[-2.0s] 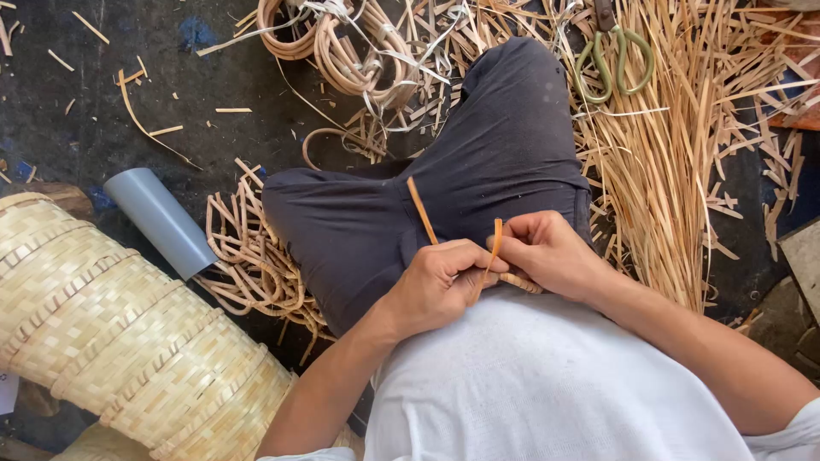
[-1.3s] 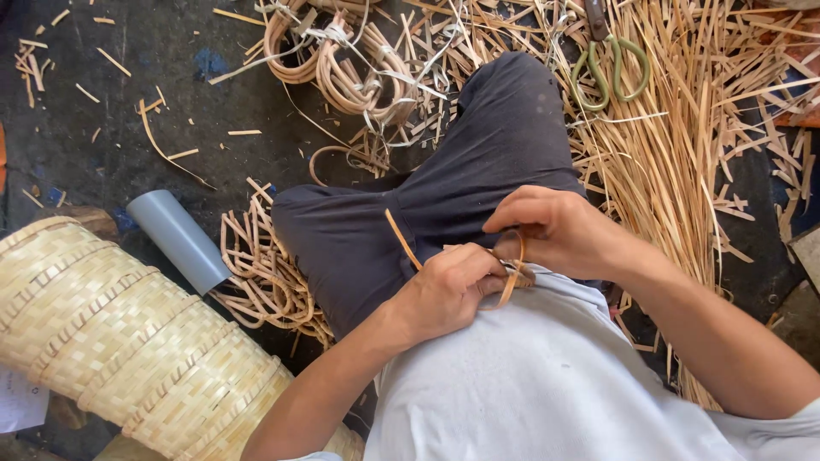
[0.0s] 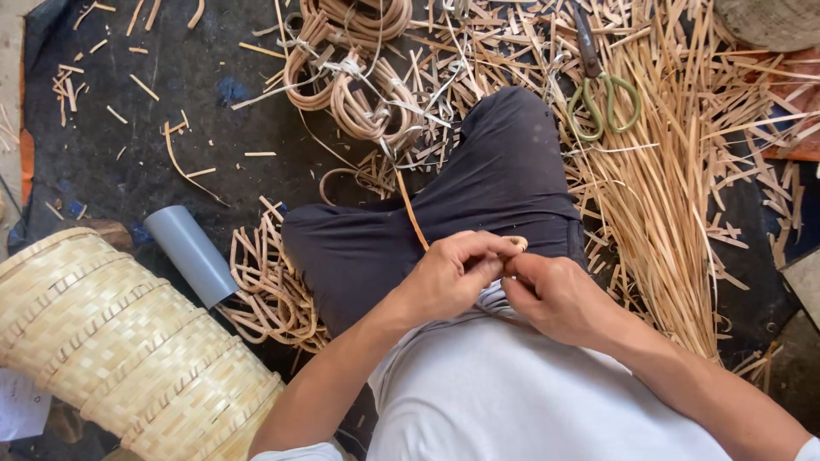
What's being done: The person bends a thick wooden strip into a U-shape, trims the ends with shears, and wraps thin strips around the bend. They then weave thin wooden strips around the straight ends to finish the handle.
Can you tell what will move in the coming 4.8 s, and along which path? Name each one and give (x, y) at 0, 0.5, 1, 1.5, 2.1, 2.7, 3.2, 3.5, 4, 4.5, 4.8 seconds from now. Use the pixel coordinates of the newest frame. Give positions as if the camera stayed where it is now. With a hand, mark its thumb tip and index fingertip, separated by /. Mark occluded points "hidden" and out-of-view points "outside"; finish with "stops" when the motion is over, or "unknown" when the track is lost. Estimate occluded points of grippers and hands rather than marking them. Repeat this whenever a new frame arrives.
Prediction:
U-shaped wooden handle: (514, 243) (423, 301) (405, 351) (424, 385) outside (351, 379) (364, 327) (371, 297) (396, 281) (409, 309) (380, 312)
thin wooden wrapping strip: (416, 228) (469, 302) (422, 348) (433, 394) outside (365, 369) (384, 322) (386, 293) (408, 279) (425, 299) (405, 309)
left hand: (500, 264)/(517, 250) (438, 346)/(448, 339) (405, 343)/(400, 342) (413, 392)/(413, 378) outside (339, 373)/(340, 363) (348, 312)/(346, 309) (355, 285)/(355, 280) (383, 275)/(386, 271) (398, 312)/(410, 301) (372, 311)/(376, 301)
right hand: (510, 284)/(511, 284) (482, 353)/(485, 336) (437, 374)/(437, 354) (447, 408)/(433, 388) outside/(515, 444) (382, 375)/(383, 369) (422, 341)/(421, 326) (408, 307)/(402, 302) (426, 290)/(423, 289) (445, 302)/(452, 306) (430, 318)/(438, 311)

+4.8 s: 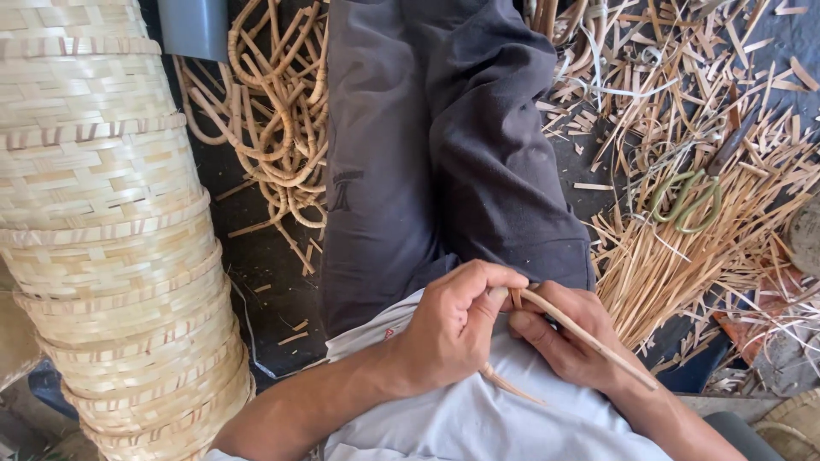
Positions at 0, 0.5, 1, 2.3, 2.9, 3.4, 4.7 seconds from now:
U-shaped wooden handle: (518, 297) (516, 305) (532, 261) (493, 267) (501, 318) (485, 301) (480, 268)
thin wooden wrapping strip: (516, 300) (516, 291) (528, 273) (505, 280) (507, 315) (493, 282) (493, 276)
left hand: (505, 287)/(519, 281) (508, 297)/(502, 292) (514, 262)/(522, 250) (482, 248)/(496, 249) (486, 298)/(494, 294) (580, 155)/(608, 143) (467, 262)/(478, 254)
right hand: (516, 318)/(522, 315) (537, 284)/(528, 263) (543, 299)/(539, 277) (521, 312)/(525, 329) (523, 366)/(533, 341) (501, 267)/(494, 279) (506, 295)/(512, 299)

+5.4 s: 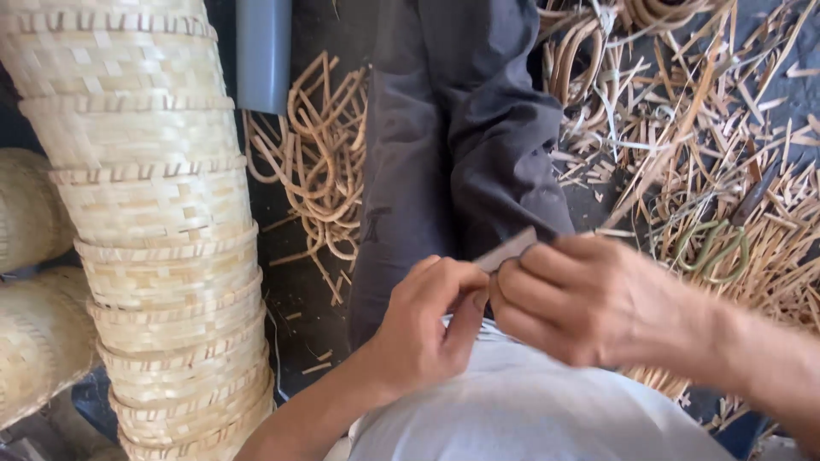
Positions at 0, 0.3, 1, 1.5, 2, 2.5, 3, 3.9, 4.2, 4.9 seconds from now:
U-shaped wooden handle: (492, 264) (488, 268) (493, 255) (490, 257) (506, 306) (480, 276) (491, 273) (495, 273) (500, 285) (436, 244)
thin wooden wrapping strip: (495, 277) (497, 291) (489, 263) (495, 268) (515, 300) (497, 296) (516, 283) (504, 300) (517, 312) (523, 288)
left hand: (477, 294)/(482, 286) (487, 293)/(491, 277) (480, 259)/(483, 245) (475, 257)/(484, 249) (494, 301)/(506, 295) (483, 283)/(472, 293) (494, 280)/(488, 253) (491, 294)/(491, 275) (506, 307)/(506, 293) (423, 238)/(429, 226)
right hand: (531, 310)/(520, 295) (501, 308)/(483, 300) (499, 284)/(492, 273) (519, 299)/(511, 276) (521, 300)/(508, 306) (542, 338)/(512, 312) (539, 309)/(534, 290) (513, 327)/(506, 313) (524, 333)/(524, 326) (621, 354)/(611, 349)

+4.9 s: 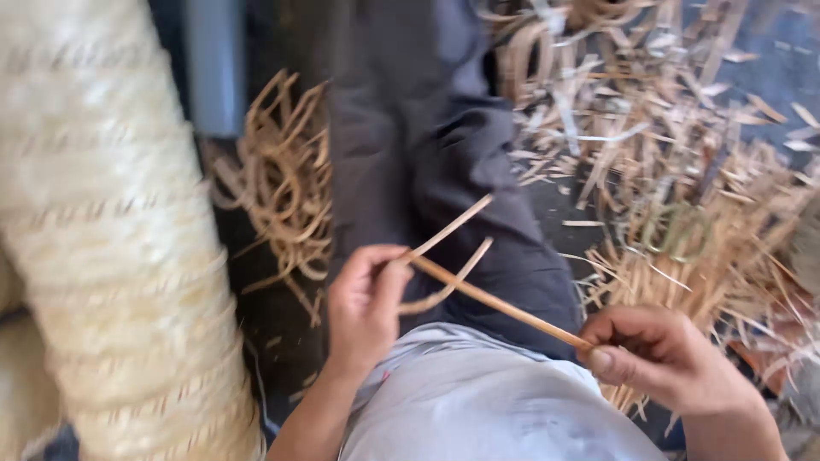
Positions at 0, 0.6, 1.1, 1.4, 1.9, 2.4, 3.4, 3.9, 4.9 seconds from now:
U-shaped wooden handle: (413, 269) (444, 282) (460, 297) (468, 293) (479, 293) (470, 294) (475, 308) (474, 309) (483, 325)
thin wooden wrapping strip: (500, 305) (395, 158) (462, 177) (467, 171) (486, 181) (476, 232) (496, 275) (487, 290) (516, 292)
green-handled shears: (692, 207) (704, 189) (699, 225) (709, 245) (542, 236) (639, 250) (619, 254) stops
left hand: (399, 264)/(404, 252) (433, 277)/(442, 271) (458, 289)/(459, 283) (464, 284)/(466, 278) (476, 288)/(479, 284) (467, 284)/(473, 282) (463, 304)/(471, 299) (462, 307)/(470, 304) (469, 321)/(480, 316)
right hand: (599, 362)/(591, 358) (685, 222)/(690, 220) (667, 257)/(685, 268) (681, 262)/(719, 244) (529, 289)/(574, 269) (623, 275)/(650, 288) (498, 265)/(501, 251) (490, 321)/(488, 283) (524, 295)/(498, 287)

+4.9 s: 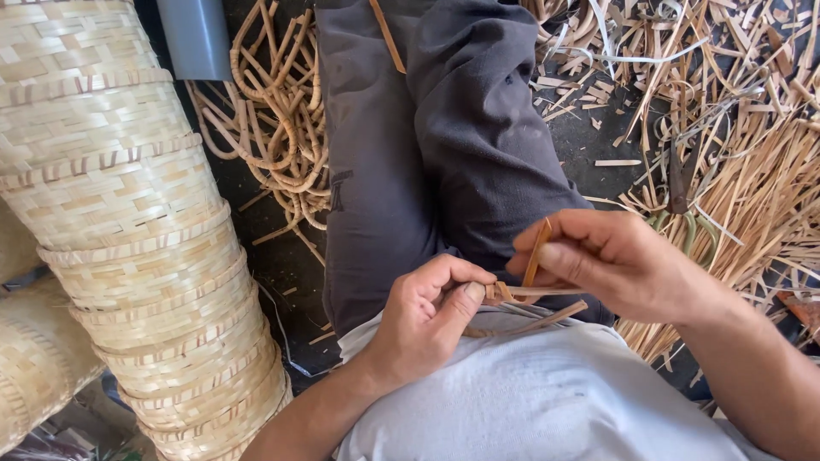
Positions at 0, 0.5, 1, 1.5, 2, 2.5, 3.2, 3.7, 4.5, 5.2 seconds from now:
U-shaped wooden handle: (497, 295) (496, 306) (493, 299) (499, 302) (495, 305) (493, 301) (489, 293) (486, 293) (487, 279) (471, 272)
thin wooden wrapping strip: (536, 256) (511, 304) (511, 298) (518, 300) (506, 302) (514, 301) (504, 289) (495, 290) (491, 275) (469, 271)
left hand: (481, 290)/(493, 285) (481, 298)/(494, 294) (480, 294)/(494, 290) (482, 300)/(497, 296) (481, 295)/(496, 293) (482, 293)/(494, 291) (473, 285)/(487, 282) (472, 287)/(482, 282) (481, 288)/(472, 279) (460, 282)/(462, 272)
right hand: (546, 259)/(516, 251) (558, 323)/(535, 312) (531, 308)/(533, 308) (541, 288)/(530, 284) (530, 308)/(516, 298) (548, 314)/(540, 302) (524, 312)/(524, 277) (507, 309)/(495, 284) (506, 291)/(496, 267) (478, 296)/(466, 267)

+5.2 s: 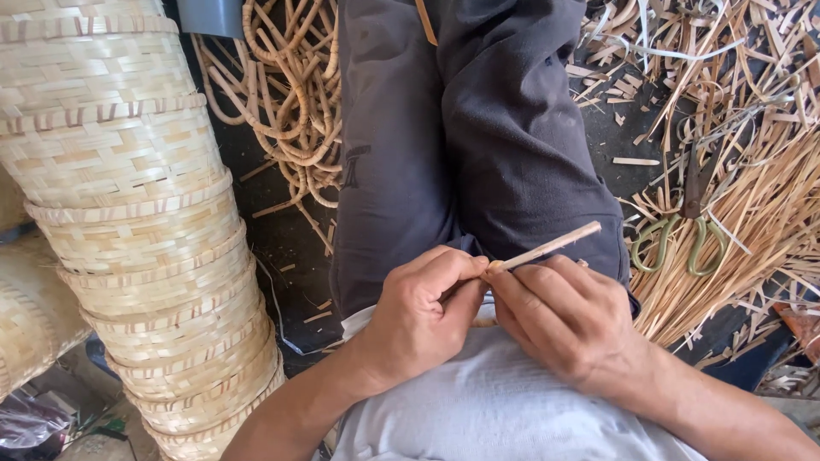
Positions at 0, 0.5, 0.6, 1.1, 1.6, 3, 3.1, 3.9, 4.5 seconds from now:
U-shaped wooden handle: (497, 269) (489, 279) (486, 270) (517, 212) (534, 208) (423, 267) (425, 277) (452, 321) (490, 333)
thin wooden wrapping strip: (495, 268) (490, 278) (486, 268) (510, 221) (524, 221) (418, 319) (411, 325) (425, 353) hidden
left hand: (484, 279)/(487, 268) (467, 283)/(476, 275) (469, 278)/(476, 271) (495, 248)/(490, 236) (514, 252)/(511, 247) (386, 331)/(410, 319) (388, 329)/(409, 317) (408, 349)/(429, 342) (473, 413)/(450, 390)
right hand: (501, 294)/(495, 264) (515, 309)/(496, 283) (507, 297)/(494, 275) (527, 264)/(529, 225) (526, 248)/(519, 226) (423, 333)/(416, 311) (431, 334)/(426, 311) (479, 355)/(493, 339) (492, 409)/(545, 383)

